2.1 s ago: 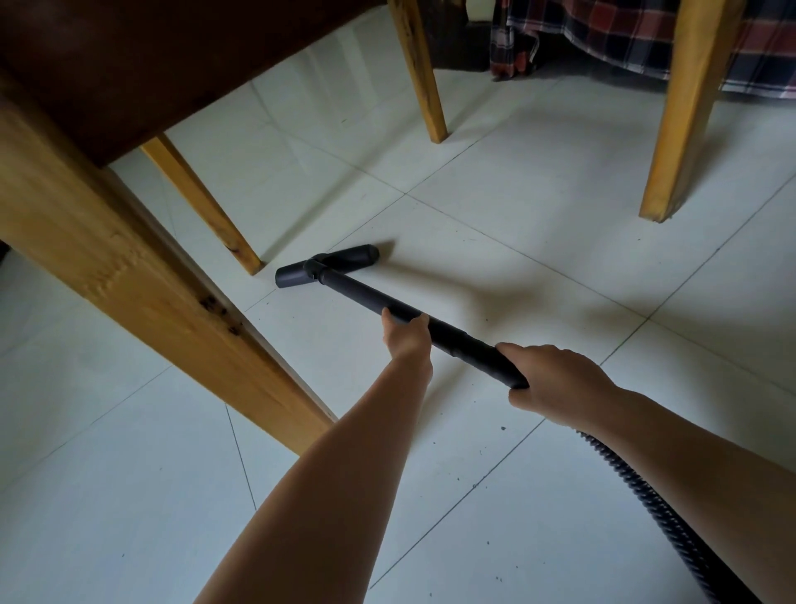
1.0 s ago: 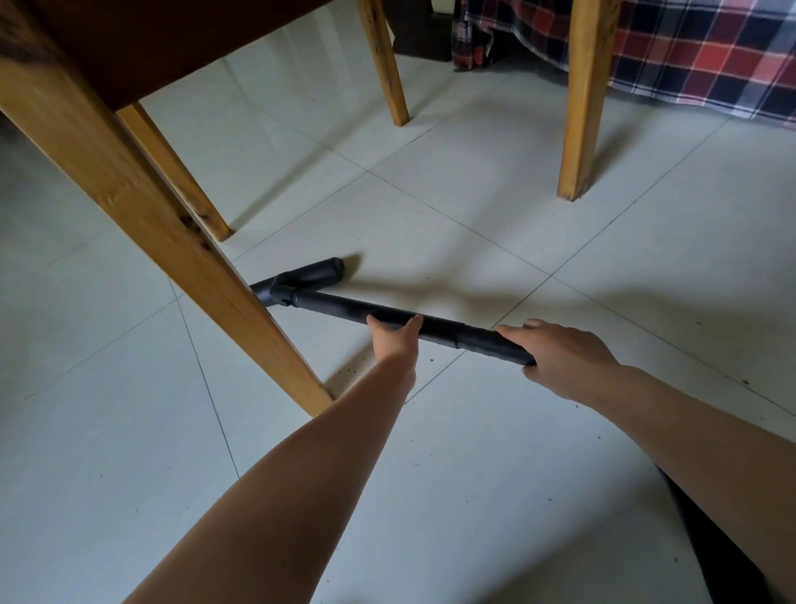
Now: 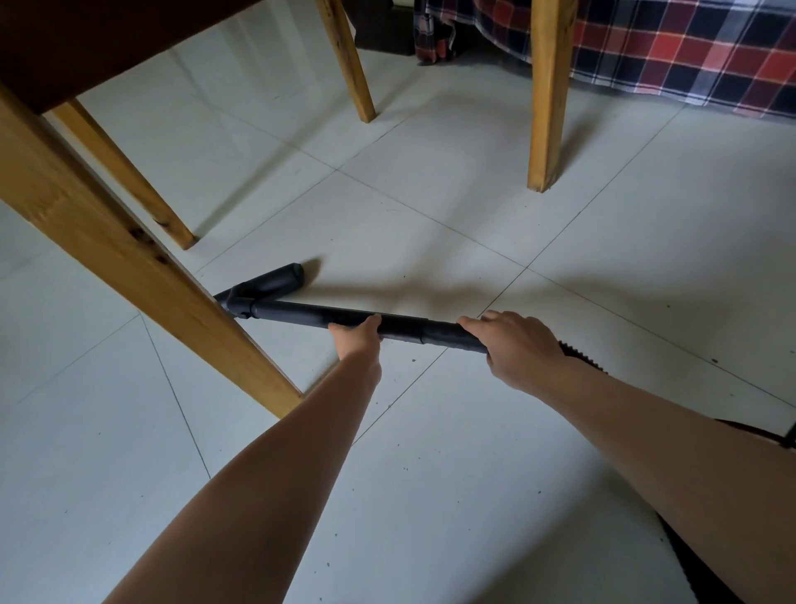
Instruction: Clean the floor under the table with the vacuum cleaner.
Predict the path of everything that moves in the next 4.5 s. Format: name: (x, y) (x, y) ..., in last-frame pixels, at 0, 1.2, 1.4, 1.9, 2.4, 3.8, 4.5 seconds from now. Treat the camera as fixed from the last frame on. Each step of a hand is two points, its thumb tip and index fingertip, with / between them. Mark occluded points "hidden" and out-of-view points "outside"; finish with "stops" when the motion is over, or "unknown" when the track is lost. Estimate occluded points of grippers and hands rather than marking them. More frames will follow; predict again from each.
black vacuum wand with floor nozzle: (345, 319) (393, 307) (416, 286) (451, 257) (479, 244) (506, 329) (466, 335)
left hand: (376, 318)/(358, 320) (413, 302)/(398, 307) (437, 290)/(425, 292) (471, 275)/(463, 270) (508, 265)/(482, 249) (536, 350)/(500, 319) (502, 357)/(474, 335)
right hand: (495, 337)/(460, 314) (549, 347)/(521, 314) (564, 351)/(543, 316) (566, 358)/(556, 328) (595, 356)/(594, 307) (634, 494)/(635, 458) (590, 573)/(603, 514)

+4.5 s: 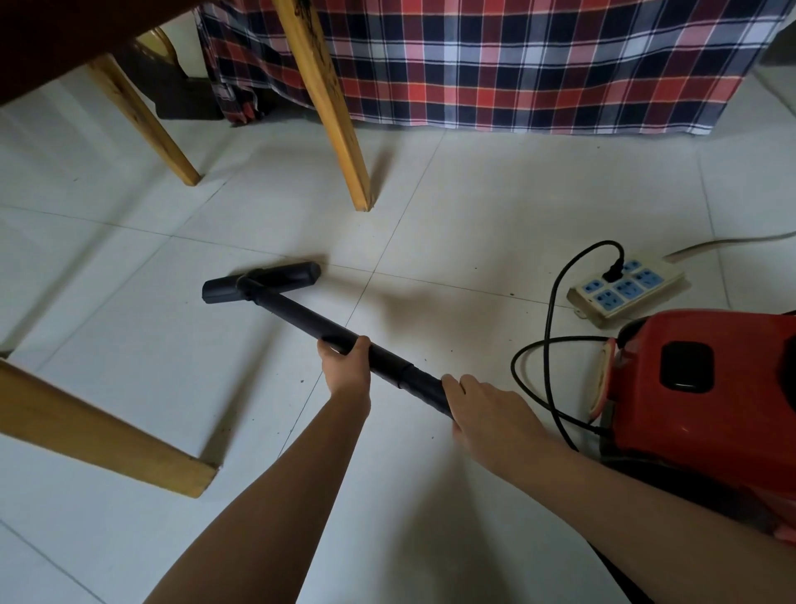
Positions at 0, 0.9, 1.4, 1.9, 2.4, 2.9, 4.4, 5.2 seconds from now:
black vacuum wand with floor nozzle: (328, 333) (301, 265) (301, 283) (299, 328) (294, 337) (265, 313) (242, 343) (242, 360)
left hand: (364, 341)/(340, 333) (328, 272)/(314, 270) (330, 290)/(312, 286) (326, 328)/(307, 326) (323, 338)/(306, 338) (295, 316)/(281, 315) (276, 342)/(253, 344) (272, 357)/(252, 358)
right hand: (471, 468)/(463, 420) (388, 320)/(388, 306) (398, 342)/(395, 327) (411, 386)/(407, 369) (414, 393)/(409, 375) (370, 359)/(369, 347) (368, 399)/(364, 380) (368, 393)/(360, 376)

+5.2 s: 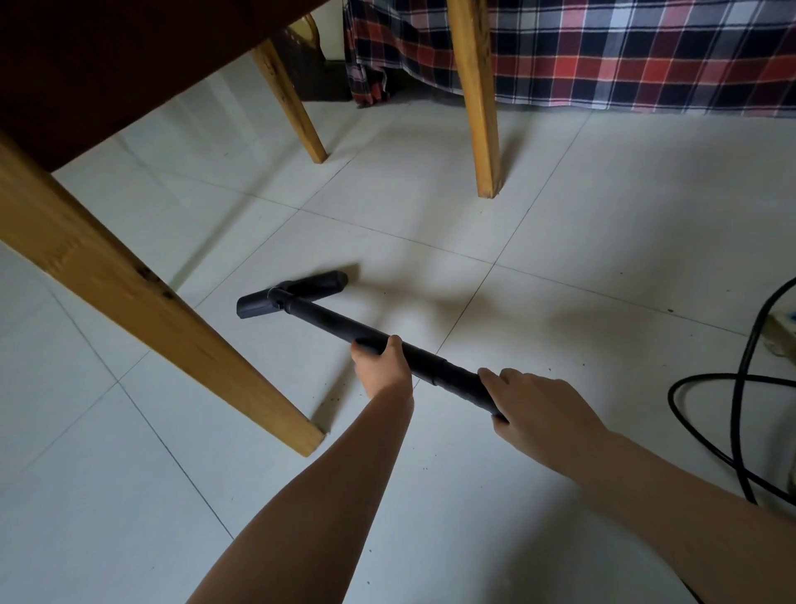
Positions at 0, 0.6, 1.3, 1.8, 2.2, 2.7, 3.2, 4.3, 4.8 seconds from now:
black vacuum wand with floor nozzle: (367, 338) (322, 315) (318, 282) (339, 322) (367, 342) (404, 357) (453, 378) (381, 371) (342, 328)
left hand: (393, 339)/(371, 336) (345, 318)/(329, 320) (340, 287)/(327, 288) (364, 325)/(342, 325) (392, 340)/(372, 344) (424, 350)/(399, 357) (474, 371)/(444, 377) (400, 361)/(378, 369) (354, 331)/(325, 338)
right hand: (496, 397)/(487, 376) (451, 400)/(439, 373) (409, 325)/(406, 312) (477, 424)/(463, 389) (499, 393)/(481, 363) (568, 401)/(541, 371) (656, 428)/(610, 383) (551, 406)/(512, 371) (458, 376)/(442, 336)

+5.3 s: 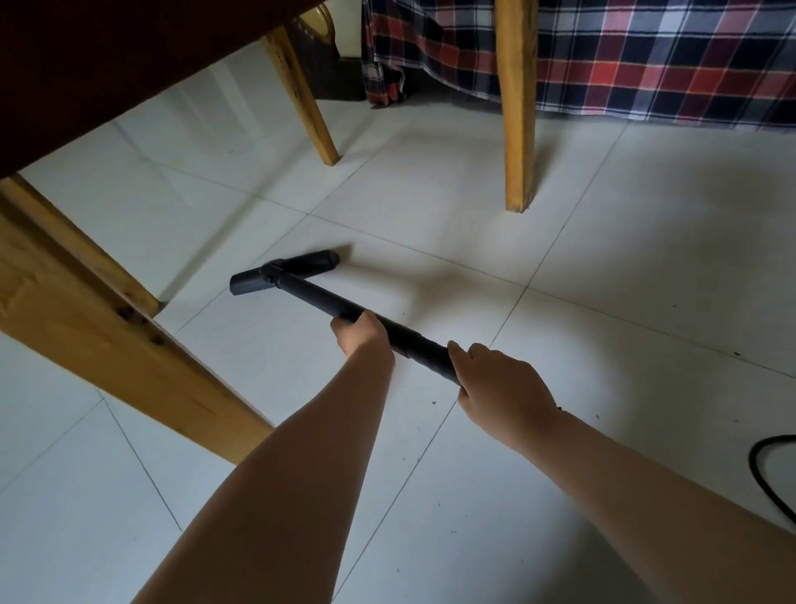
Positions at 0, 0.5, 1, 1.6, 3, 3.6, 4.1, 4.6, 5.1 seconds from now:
black vacuum wand with floor nozzle: (351, 313) (365, 296) (375, 337) (412, 342) (357, 239) (373, 230) (393, 254) (426, 296) (462, 334)
left hand: (367, 319)/(350, 313) (382, 305)/(362, 299) (399, 342)/(372, 339) (426, 345)/(405, 342) (376, 255)/(365, 253) (390, 251)/(373, 243) (409, 269)/(396, 261) (442, 305)/(422, 305) (479, 334)/(470, 341)
right hand: (462, 368)/(451, 327) (471, 358)/(461, 319) (502, 409)/(488, 362) (528, 474)/(514, 400) (418, 296)/(424, 280) (424, 287)/(432, 272) (461, 319)/(466, 299) (531, 378)/(531, 346) (620, 487)/(614, 445)

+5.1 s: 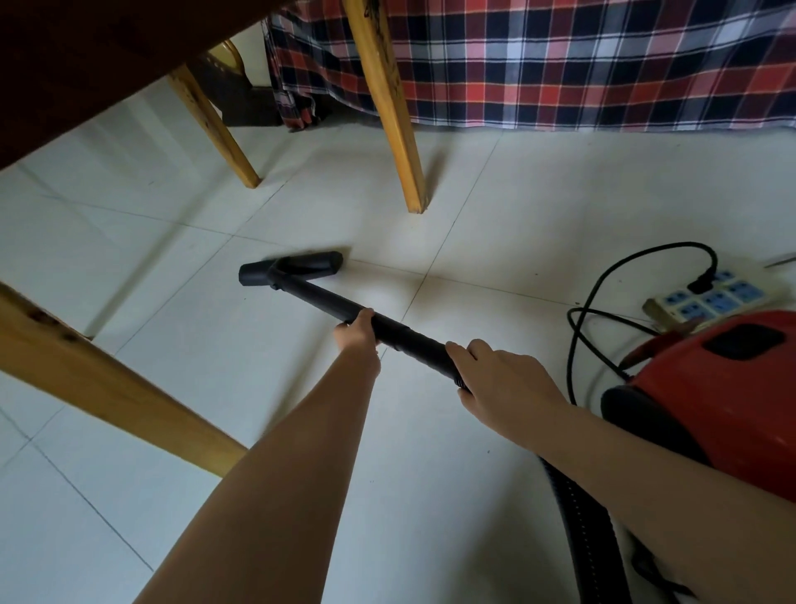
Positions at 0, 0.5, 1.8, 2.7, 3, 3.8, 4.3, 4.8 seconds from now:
black vacuum wand with floor nozzle: (352, 313) (346, 303) (394, 286) (595, 481) (684, 580) (722, 602) outside outside
left hand: (372, 313)/(367, 320) (368, 306)/(364, 310) (398, 286)/(392, 290) (530, 391)/(524, 396) (600, 469)/(586, 471) (675, 556)/(668, 555) outside/(695, 585) outside
right hand: (476, 407)/(469, 378) (475, 398)/(461, 362) (524, 357)/(508, 314) outside outside outside outside outside

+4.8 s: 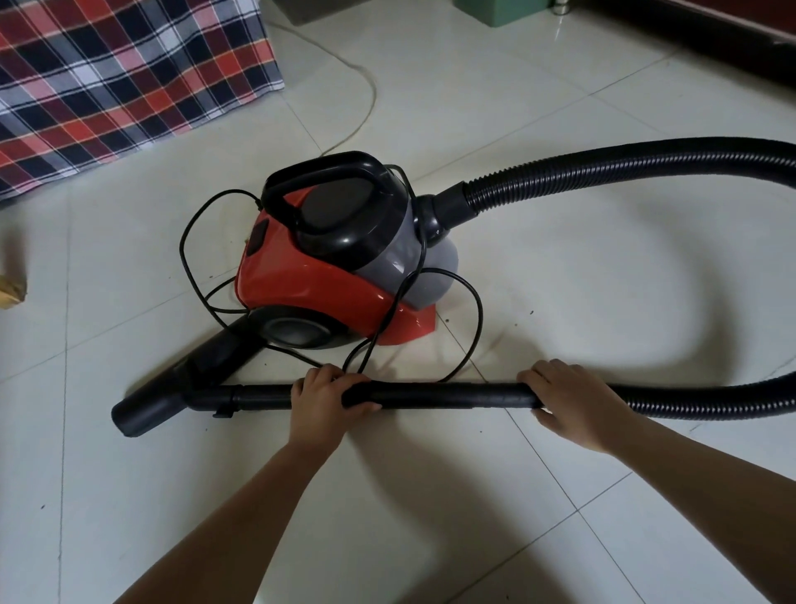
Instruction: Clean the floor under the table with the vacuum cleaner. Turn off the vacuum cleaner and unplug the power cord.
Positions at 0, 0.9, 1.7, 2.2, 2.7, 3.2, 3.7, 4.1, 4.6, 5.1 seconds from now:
black vacuum wand with floor nozzle: (348, 396) (344, 407) (344, 423) stops
left hand: (377, 401)/(366, 375) (381, 427)/(366, 407) (205, 259)/(223, 254) (152, 192)/(189, 199) (248, 240)/(254, 233) (247, 232)/(257, 247) (169, 208)/(203, 213) (88, 135)/(136, 144) (153, 51)/(191, 70) (190, 125)/(199, 130)
right hand: (540, 425)/(528, 394) (483, 445)/(467, 412) (380, 252)/(374, 217) (308, 87)/(308, 79) (365, 136)/(360, 126) (360, 155)/(356, 140) (348, 144)/(347, 124) (291, 49)/(284, 50) (317, 14)/(303, 16) (273, 82)/(272, 78)

